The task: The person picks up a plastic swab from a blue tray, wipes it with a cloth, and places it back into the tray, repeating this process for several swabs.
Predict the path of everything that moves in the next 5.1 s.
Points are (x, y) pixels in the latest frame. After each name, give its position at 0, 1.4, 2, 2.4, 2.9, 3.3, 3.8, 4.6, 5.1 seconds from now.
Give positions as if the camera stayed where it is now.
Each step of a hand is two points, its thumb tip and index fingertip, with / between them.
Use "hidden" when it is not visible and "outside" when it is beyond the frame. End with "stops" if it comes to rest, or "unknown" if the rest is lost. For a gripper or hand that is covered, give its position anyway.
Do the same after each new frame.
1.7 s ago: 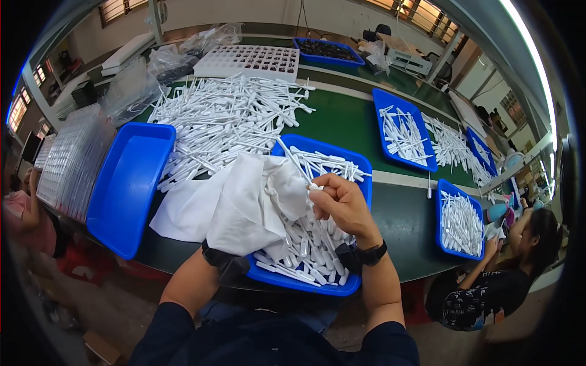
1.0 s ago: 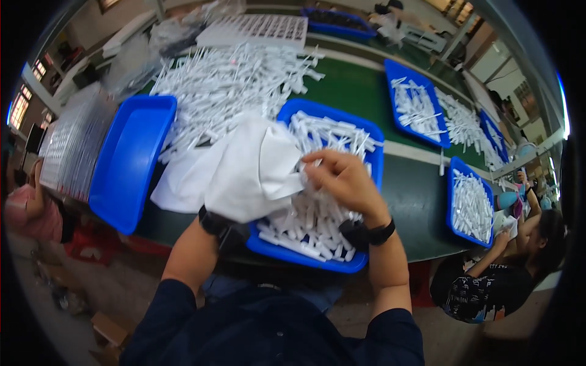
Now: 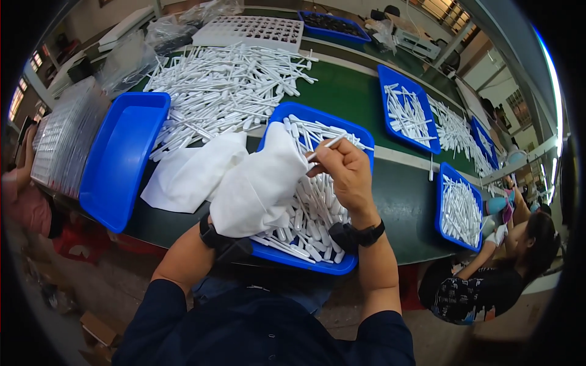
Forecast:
white wiping cloth: (259, 186) (275, 199) (234, 217) (231, 222) (214, 203) (208, 206) (208, 195) (241, 173) (263, 177)
white cloth: (190, 174) (163, 189) hidden hidden hidden hidden hidden hidden hidden
white plastic swab: hidden hidden hidden hidden hidden (205, 140) (255, 88) (277, 179) (282, 164)
left hand: (291, 203)/(300, 181) (264, 198)/(278, 180) (257, 235)/(270, 211) (250, 254)/(272, 229) (262, 229)/(276, 188) (259, 229)/(257, 167) (258, 207)/(253, 170) (270, 158)/(275, 134) (287, 206)/(292, 154)
right hand: (322, 147)/(314, 151) (221, 155)/(222, 153) unknown

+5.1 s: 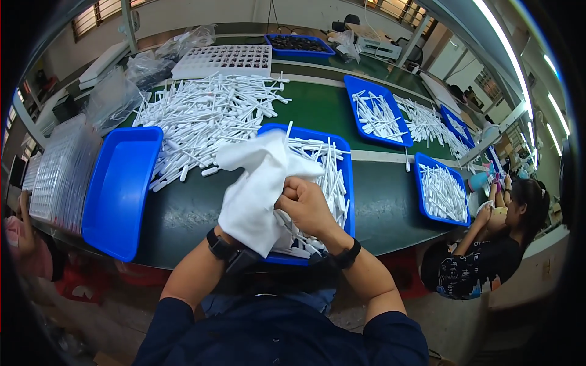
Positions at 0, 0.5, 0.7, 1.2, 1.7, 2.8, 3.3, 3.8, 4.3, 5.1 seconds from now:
white wiping cloth: (258, 192) (246, 199) (252, 201) (252, 201) (249, 203) (254, 205) (245, 209) (238, 204) (265, 219) (254, 219)
white plastic swab: (273, 178) (275, 166) (298, 199) (303, 159) (286, 165) hidden (282, 170) (269, 181) (299, 169) hidden
white plastic swab: (211, 171) (211, 171) (211, 171) (211, 171) (211, 171) (211, 171) (211, 171) (211, 171) (211, 171) (253, 168)
left hand: (283, 214)/(281, 168) (274, 207)/(267, 176) (278, 214)/(277, 180) (301, 225)/(299, 170) (292, 228)/(287, 178) (279, 208)/(274, 171) (290, 225)/(282, 185) (279, 213)/(257, 179) (261, 207)/(246, 190) (299, 228)/(300, 205)
right hand: (271, 200)/(267, 191) (269, 199)/(264, 203) (270, 195)/(265, 198) (289, 181)/(281, 183) (282, 191)/(275, 198) (280, 200)/(279, 205) (287, 163)/(278, 167) (303, 162)/(296, 165) (310, 163)/(311, 159) (231, 145)/(237, 134)

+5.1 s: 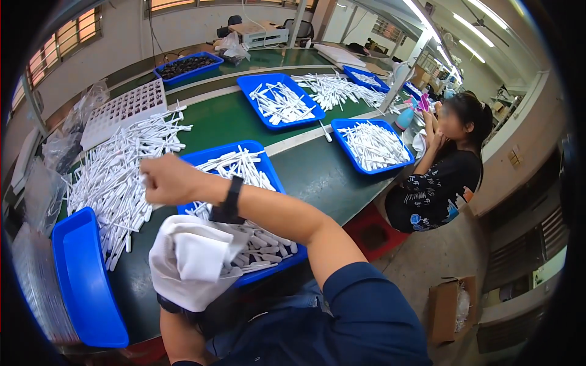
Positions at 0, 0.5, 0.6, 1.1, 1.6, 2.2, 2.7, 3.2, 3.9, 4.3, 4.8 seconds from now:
white wiping cloth: (192, 261) (187, 212) (183, 217) (196, 219) (183, 229) (214, 238) (243, 231) (199, 223) (191, 225) (190, 221) (188, 242)
white plastic swab: (179, 209) (203, 195) (198, 198) (209, 182) (221, 165) (221, 161) (207, 173) (180, 167) (201, 155) (203, 153) hidden
left hand: (235, 250)/(226, 229) (213, 199)/(187, 163) (207, 205)/(189, 171) (208, 198)/(202, 183) (186, 203)/(184, 191) (223, 189)/(224, 184) (246, 209)/(231, 177) (246, 228)/(219, 175) (240, 236)/(203, 181) (249, 228)/(202, 164) (239, 243)/(216, 195)
right hand: (151, 197)/(152, 184) (211, 208)/(216, 207) (210, 214)/(214, 214) (206, 210)/(201, 203) (213, 177)/(209, 178) (216, 161)/(216, 177) (205, 177)/(205, 187) (210, 205)/(207, 206) (224, 178)/(220, 190) (226, 176)/(219, 188) (246, 176)/(249, 174)

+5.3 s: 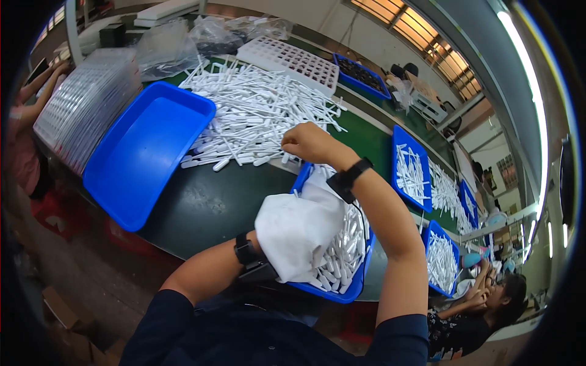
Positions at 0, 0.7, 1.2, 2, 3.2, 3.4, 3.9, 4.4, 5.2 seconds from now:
white wiping cloth: (298, 229) (299, 229) (294, 219) (302, 216) (333, 216) (316, 197) (299, 216) (303, 230) (290, 224)
white plastic swab: (287, 156) (337, 149) (334, 182) (328, 183) (346, 161) (318, 201) (341, 202) (362, 194) hidden
left hand: (332, 251)/(348, 223) (334, 254)/(352, 224) (349, 214)/(355, 172) (338, 240)/(344, 181) (359, 211)/(363, 186) (342, 200)/(345, 177) (321, 227)/(334, 206) (324, 242)/(341, 223) (313, 239)/(320, 220)
right hand: (287, 149)/(286, 146) (340, 152)/(343, 154) (336, 208)/(332, 208) (336, 209)/(334, 212) (328, 211)/(325, 204) (318, 218)/(314, 208) (343, 205)/(336, 202) (372, 186)/(362, 190) (349, 184)/(347, 186)

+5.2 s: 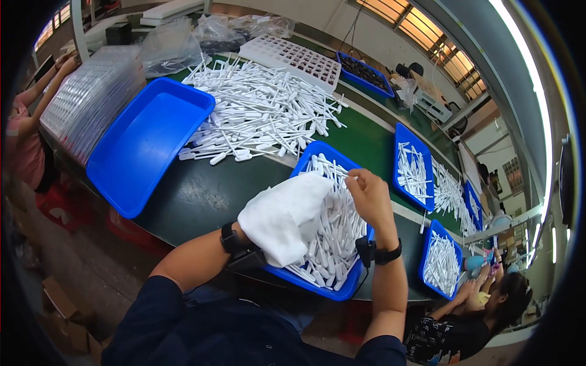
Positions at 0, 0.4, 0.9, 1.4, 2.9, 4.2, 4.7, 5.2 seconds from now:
white wiping cloth: (284, 216) (279, 218) (282, 209) (285, 208) (295, 194) (294, 227) (296, 221) (279, 204)
white plastic swab: (249, 156) (241, 155) (241, 107) (328, 185) (330, 195) (360, 190) (376, 190) hidden
left hand: (306, 232)/(313, 213) (310, 218)/(312, 200) (308, 187)/(316, 180) (321, 230)/(326, 183) (314, 205)/(324, 175) (332, 225)/(345, 194) (321, 227)/(337, 210) (318, 227)/(329, 207)
right hand: (346, 179)/(344, 181) (249, 156)/(250, 156) (261, 133)/(263, 125) (347, 188)/(339, 186) (321, 211)/(319, 205) (345, 193)/(336, 196) (354, 189)/(344, 196) (347, 186)/(348, 195)

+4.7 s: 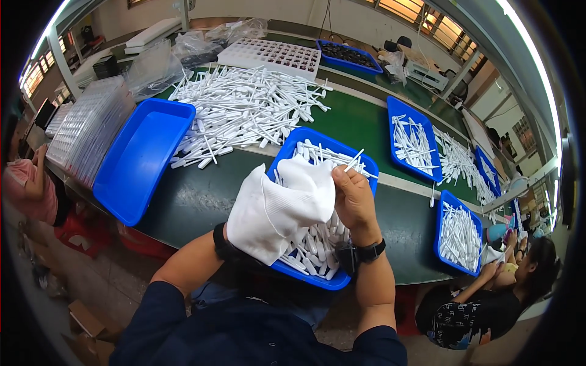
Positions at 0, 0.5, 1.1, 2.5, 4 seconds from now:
white wiping cloth: (277, 207) (260, 194) (258, 191) (261, 187) (266, 177)
white plastic swab: hidden hidden (306, 123) (296, 189) (296, 187)
left hand: (304, 211)/(317, 190) (302, 211)/(308, 189) (291, 192)/(290, 165) (293, 179)/(283, 143) (291, 166)/(287, 152)
right hand: (337, 167)/(329, 176) (335, 166)/(339, 176) (308, 120)/(318, 123) (301, 200)/(298, 198) (293, 195)/(287, 189)

